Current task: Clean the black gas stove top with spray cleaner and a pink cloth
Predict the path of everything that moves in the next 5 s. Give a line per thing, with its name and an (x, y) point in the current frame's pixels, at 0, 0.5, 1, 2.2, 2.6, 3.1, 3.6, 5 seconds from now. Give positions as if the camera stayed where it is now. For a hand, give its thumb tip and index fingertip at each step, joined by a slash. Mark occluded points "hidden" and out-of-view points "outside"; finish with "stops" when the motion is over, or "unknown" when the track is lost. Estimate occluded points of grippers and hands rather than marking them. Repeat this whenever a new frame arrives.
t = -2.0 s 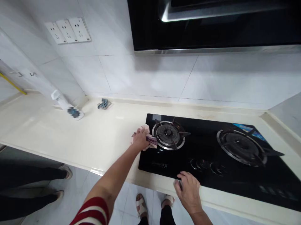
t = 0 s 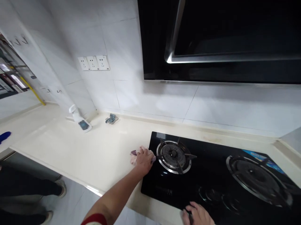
pink cloth: (142, 156) (152, 215) (161, 187) (158, 200) (136, 183) (173, 211) outside (204, 180)
left hand: (152, 163)/(153, 156) (153, 218)/(155, 214) (180, 214)/(177, 199) (122, 195)/(126, 189) (116, 212)/(119, 208) (124, 196)/(124, 194) (122, 180)/(124, 177) (121, 179)/(124, 177)

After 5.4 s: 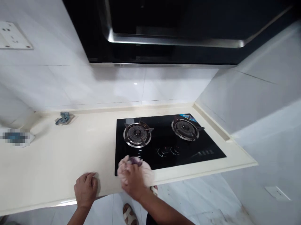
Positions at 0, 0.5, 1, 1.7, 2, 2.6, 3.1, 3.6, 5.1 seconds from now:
pink cloth: (134, 170) (160, 169) (226, 155) (256, 148) (246, 150) (213, 128) (212, 132) (206, 146) (170, 123)
left hand: (93, 177)/(94, 174) (124, 168)/(123, 163) (150, 158)/(147, 156) (151, 159)/(145, 157) (151, 159)/(146, 158) (151, 161)/(148, 160) (152, 162)/(150, 160) (152, 163)/(150, 159) (154, 165)/(153, 160)
right hand: (124, 183)/(124, 172) (154, 180)/(154, 171) (224, 155)/(224, 151) (245, 142)/(245, 139) (227, 144)/(232, 140) (204, 125)/(201, 122) (206, 133)/(204, 128) (204, 148)/(203, 140) (164, 118)/(166, 114)

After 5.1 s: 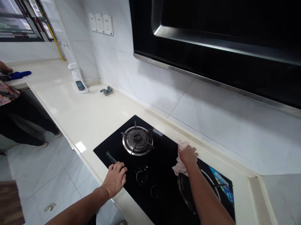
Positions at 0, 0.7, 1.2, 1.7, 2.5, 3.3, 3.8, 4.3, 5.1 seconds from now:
pink cloth: (182, 159) (162, 150) (161, 168) (181, 157) (176, 156) (197, 162) (210, 166) (225, 189) outside
right hand: (180, 149)/(187, 147) (155, 145)/(158, 137) (161, 169)/(156, 151) (179, 148)/(180, 145) (174, 163)/(173, 146) unknown

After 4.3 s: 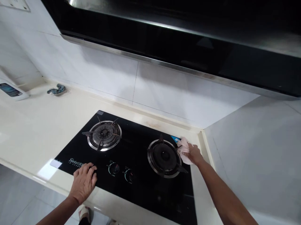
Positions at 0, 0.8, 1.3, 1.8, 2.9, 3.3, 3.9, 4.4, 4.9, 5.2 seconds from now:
pink cloth: (185, 151) (187, 197) outside outside (95, 203) (151, 187) (138, 169) (142, 134) (161, 131) (149, 131)
left hand: (94, 173)/(96, 169) (96, 171)/(97, 166) (97, 171)/(97, 166) (97, 171)/(98, 166) (96, 174)/(99, 173) stops
right hand: (184, 152)/(187, 144) (181, 201)/(194, 188) outside outside (93, 206)/(101, 193) (152, 183)/(159, 179) (138, 168)/(135, 163) (145, 132)/(153, 125) (161, 131)/(166, 128) (147, 131)/(149, 124)

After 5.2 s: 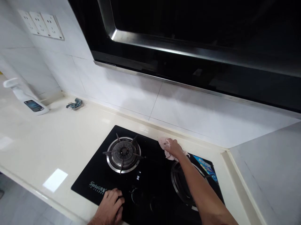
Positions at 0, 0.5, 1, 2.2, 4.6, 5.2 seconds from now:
pink cloth: (168, 149) (152, 164) (157, 180) outside (49, 189) (67, 200)
left hand: (119, 205)/(125, 203) (119, 206)/(125, 202) (120, 206)/(125, 202) outside/(47, 222) (44, 198)/(48, 185) (63, 214)/(73, 203)
right hand: (166, 148)/(167, 140) (150, 166)/(150, 156) (161, 187)/(159, 173) outside unknown

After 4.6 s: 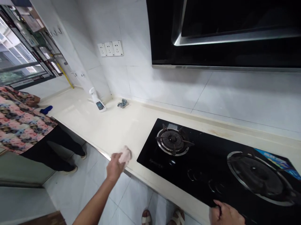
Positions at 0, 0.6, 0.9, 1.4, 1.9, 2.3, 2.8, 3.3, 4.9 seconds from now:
pink cloth: (124, 156) (136, 165) (181, 196) (151, 150) (164, 157) (174, 197) (191, 155) (162, 166) outside
left hand: (122, 161)/(123, 153) (136, 174)/(141, 168) (186, 214)/(190, 204) (155, 158)/(157, 149) (174, 168)/(174, 159) (185, 193)/(186, 187) (200, 162)/(201, 159) (165, 176)/(167, 168) outside

